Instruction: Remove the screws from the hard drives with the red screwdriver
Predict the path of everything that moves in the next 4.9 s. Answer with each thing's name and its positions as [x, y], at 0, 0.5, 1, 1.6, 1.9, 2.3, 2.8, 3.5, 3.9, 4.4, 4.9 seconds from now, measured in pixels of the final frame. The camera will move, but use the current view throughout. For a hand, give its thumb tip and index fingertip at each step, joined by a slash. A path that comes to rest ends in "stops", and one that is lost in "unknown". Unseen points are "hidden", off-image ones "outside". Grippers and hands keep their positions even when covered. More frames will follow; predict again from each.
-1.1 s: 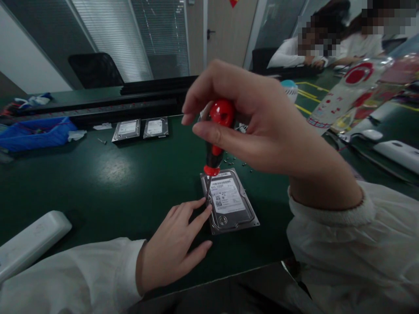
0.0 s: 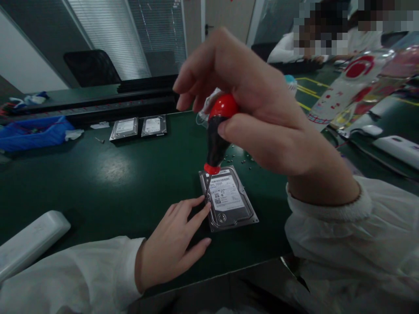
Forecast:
red and black screwdriver: [217, 140] [220, 142] [223, 140] [226, 141] [225, 143] [214, 138] [216, 143] [224, 141] [229, 144] stops
right hand: [217, 124]/[190, 109] [213, 126]/[193, 109] [207, 119]/[204, 120] unknown

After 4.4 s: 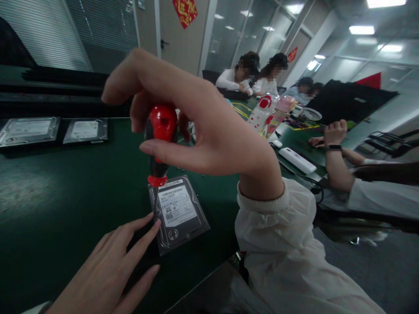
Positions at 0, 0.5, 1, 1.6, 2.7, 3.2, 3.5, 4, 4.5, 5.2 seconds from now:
red and black screwdriver: [160, 150] [159, 153] [151, 149] [161, 153] [149, 145] [142, 146] [163, 149] [152, 146] [131, 146] [129, 149]
right hand: [147, 138]/[113, 105] [136, 147]/[116, 123] [147, 140]/[123, 127] [129, 145]/[125, 123] [134, 145]/[112, 113] [146, 145]/[112, 116] [136, 142]/[122, 108] [144, 146]/[116, 120] [110, 133]/[85, 97] [106, 135]/[77, 94]

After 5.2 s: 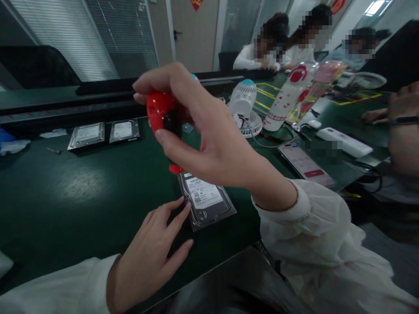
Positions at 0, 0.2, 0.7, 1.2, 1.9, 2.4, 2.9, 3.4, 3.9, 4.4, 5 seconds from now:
red and black screwdriver: [169, 137] [181, 138] [177, 140] [180, 137] [188, 137] [189, 139] [190, 140] [193, 142] [192, 142] [197, 140] [189, 138]
right hand: [157, 125]/[130, 97] [159, 139]/[147, 102] [163, 142]/[148, 93] [173, 132]/[162, 95] [159, 139]/[173, 94] [160, 136]/[174, 101] [160, 138]/[179, 109] [166, 141]/[181, 119] [164, 140]/[181, 122] [162, 139]/[194, 123] [178, 130]/[174, 109]

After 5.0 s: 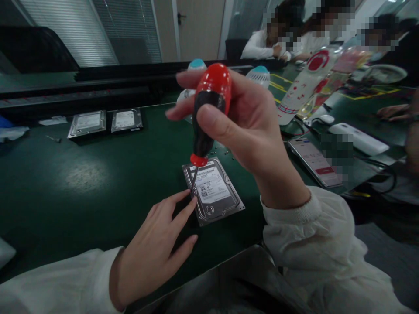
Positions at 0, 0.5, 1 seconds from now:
red and black screwdriver: [207, 122] [216, 121] [204, 122]
right hand: [196, 111]/[190, 86] [191, 111]/[179, 86] [191, 94]/[183, 104]

